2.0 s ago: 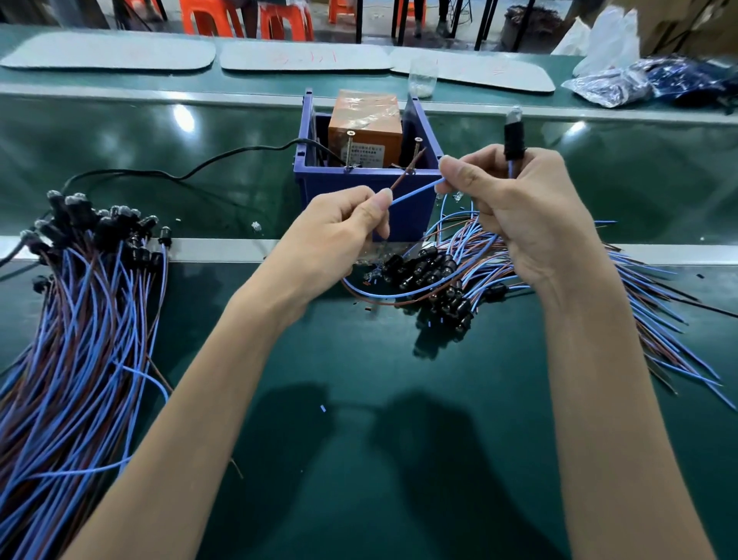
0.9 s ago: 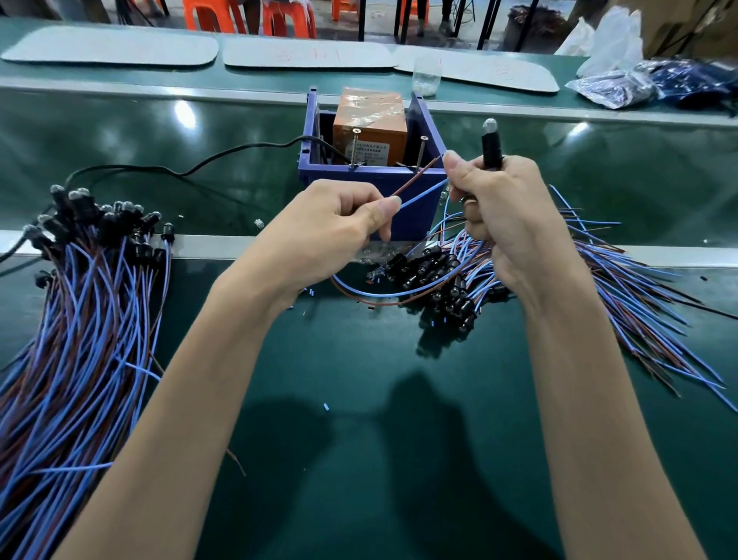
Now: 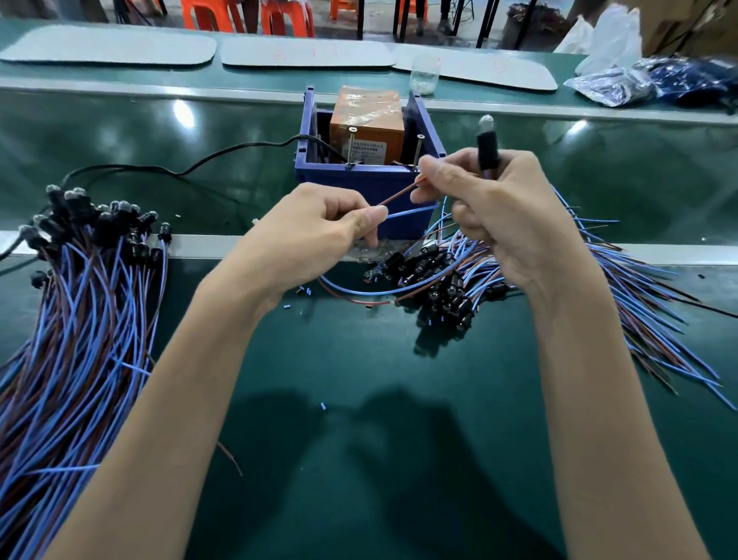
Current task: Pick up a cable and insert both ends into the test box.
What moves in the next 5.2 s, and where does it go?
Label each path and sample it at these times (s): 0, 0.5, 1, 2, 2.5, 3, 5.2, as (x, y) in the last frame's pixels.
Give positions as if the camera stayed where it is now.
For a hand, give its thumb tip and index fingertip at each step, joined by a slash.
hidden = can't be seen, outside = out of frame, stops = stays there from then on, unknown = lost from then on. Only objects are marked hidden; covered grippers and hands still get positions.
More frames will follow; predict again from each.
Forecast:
blue and brown cable with black lamp socket: (394, 292) (404, 267) (409, 318) (423, 284) (425, 299) (439, 295) hidden
left hand: (388, 204)/(377, 247) (360, 157)/(369, 198) (389, 184)/(400, 182) (317, 183)/(319, 166) (325, 195)/(335, 173) (318, 198)/(336, 176) (228, 240)/(239, 246)
right hand: (422, 160)/(422, 183) (480, 119)/(499, 161) (393, 169)/(388, 173) (468, 177)/(461, 157) (452, 188)/(439, 173) (454, 190)/(440, 176) unknown

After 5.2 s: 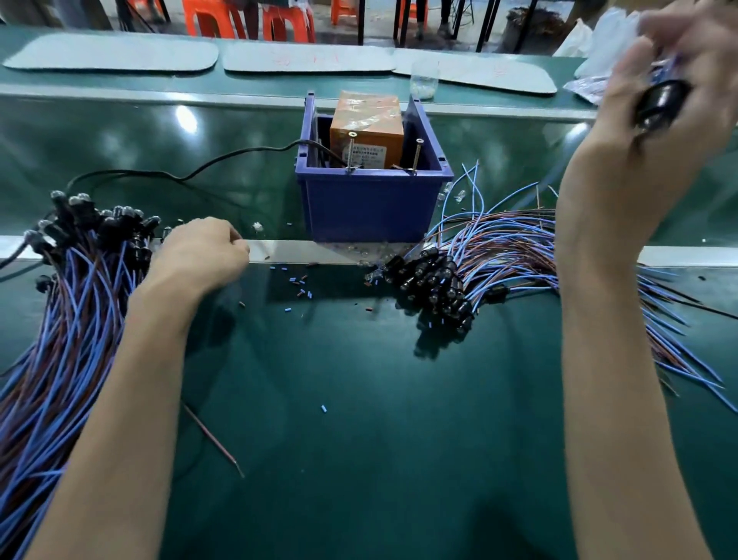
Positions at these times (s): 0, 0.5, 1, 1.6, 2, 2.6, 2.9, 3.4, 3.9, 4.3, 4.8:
blue and brown cable with black lamp socket: hidden hidden (191, 326) (303, 304) (374, 209) (420, 318) (417, 321) (415, 319) (411, 312) (405, 308) (402, 307)
left hand: (230, 244)/(241, 250) (216, 258)/(191, 251) (215, 239)/(231, 226) (429, 189)/(402, 229) (225, 179)/(254, 164) (388, 193)/(370, 239) (396, 201)/(377, 247) (393, 199)/(389, 244) (387, 192)/(374, 240) (386, 194)/(372, 244) (386, 196)/(378, 245)

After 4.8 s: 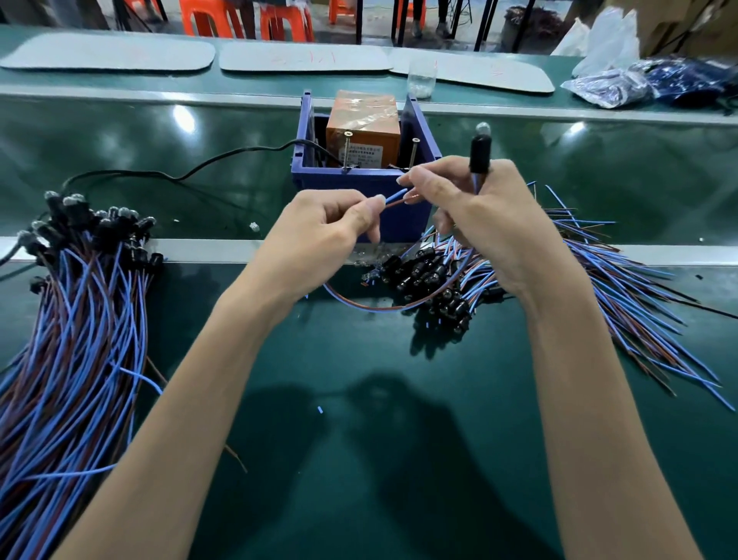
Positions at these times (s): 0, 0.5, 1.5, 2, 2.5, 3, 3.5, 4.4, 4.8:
blue and brown cable with black lamp socket: (398, 307) (395, 306) (397, 298) (391, 318) (387, 321) (418, 273) (418, 275) (417, 286) (417, 286)
left hand: (381, 196)/(373, 245) (386, 205)/(372, 253) (349, 184)/(369, 216) (363, 177)/(375, 166) (334, 161)/(341, 154) (302, 190)/(309, 167) (306, 201)/(319, 184) (313, 205)/(321, 183) (314, 206)/(322, 182)
right hand: (413, 169)/(402, 179) (398, 199)/(405, 208) (501, 110)/(420, 161) (369, 185)/(361, 207) (373, 190)/(376, 195) (464, 175)/(459, 163) (467, 176)/(467, 168) (440, 190)/(426, 184) (443, 198)/(423, 187)

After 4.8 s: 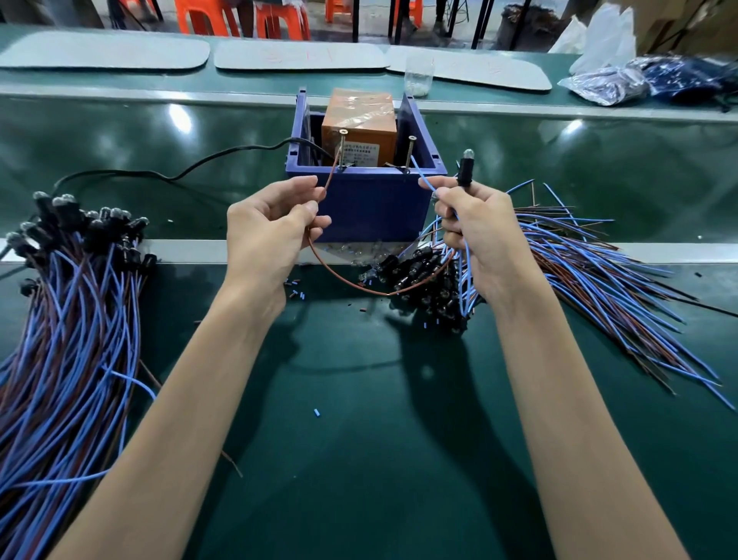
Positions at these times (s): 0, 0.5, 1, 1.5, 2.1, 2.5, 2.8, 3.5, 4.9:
blue and brown cable with black lamp socket: (415, 286) (414, 286) (415, 283) (408, 291) (637, 77) (470, 238) hidden hidden hidden
blue and brown cable with black lamp socket: hidden hidden hidden hidden hidden hidden hidden (280, 330) (414, 318)
left hand: (310, 205)/(318, 181) (310, 208)/(320, 182) (311, 209)/(322, 183) (316, 215)/(326, 190) (229, 259)/(234, 234) (199, 255)/(184, 241) (189, 266)/(181, 248) (392, 211)/(391, 180) (403, 200)/(375, 256)
right hand: (441, 196)/(420, 185) (441, 198)/(421, 187) (443, 197)/(422, 188) (456, 169)/(428, 188) (615, 71)/(598, 44) (482, 250)/(449, 238) (473, 242)/(444, 228) (346, 264)/(335, 248) (440, 154)/(431, 164)

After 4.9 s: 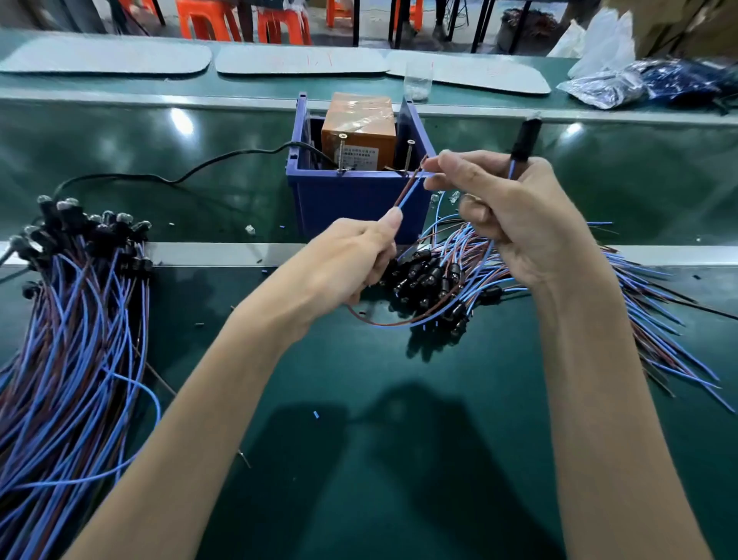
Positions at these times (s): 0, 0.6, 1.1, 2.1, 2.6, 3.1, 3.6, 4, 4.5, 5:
blue and brown cable with black lamp socket: (413, 321) (408, 325) (398, 302) (396, 305) (403, 278) (398, 307) (396, 320) (400, 310) (420, 275) (419, 266)
left hand: (402, 204)/(374, 259) (395, 197)/(385, 246) (372, 197)/(353, 242) (382, 217)/(354, 258) (376, 191)/(348, 245) (349, 188)/(362, 202) (362, 172)/(373, 161) (320, 170)/(336, 142) (298, 183)/(312, 173) (291, 189)/(305, 166)
right hand: (438, 159)/(429, 169) (419, 190)/(425, 197) (445, 172)/(448, 179) (412, 182)/(416, 191) (469, 143)/(467, 158) (405, 146)/(373, 195) (364, 193)/(356, 192) (410, 158)/(410, 165) (473, 172)/(462, 155) (477, 175)/(468, 154)

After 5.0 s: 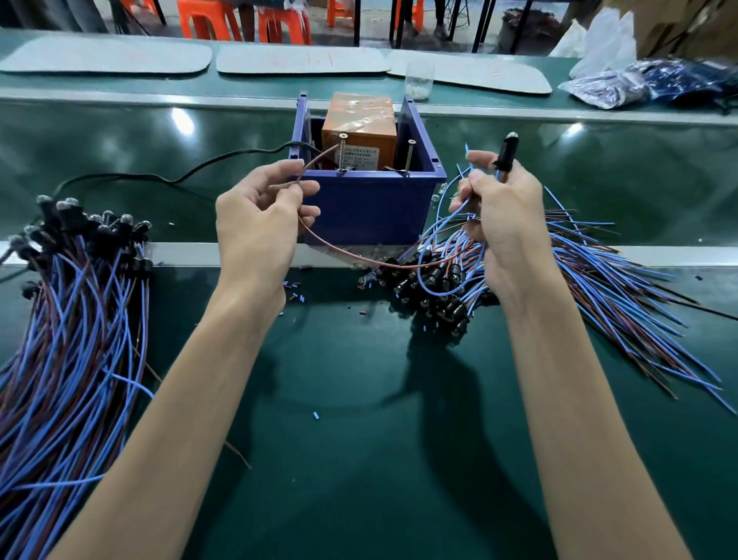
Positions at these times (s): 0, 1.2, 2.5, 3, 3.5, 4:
blue and brown cable with black lamp socket: (420, 267) (428, 269) (427, 281) (416, 277) (649, 106) (471, 241)
left hand: (291, 189)/(305, 166) (290, 203)/(307, 186) (302, 209)/(321, 189) (315, 199)/(323, 188) (274, 234)/(259, 247) (226, 251)/(189, 253)
right hand: (477, 174)/(469, 153) (466, 185)/(446, 174) (452, 190)/(436, 184) (518, 128)/(461, 172) outside/(726, 53) (465, 258)/(448, 248)

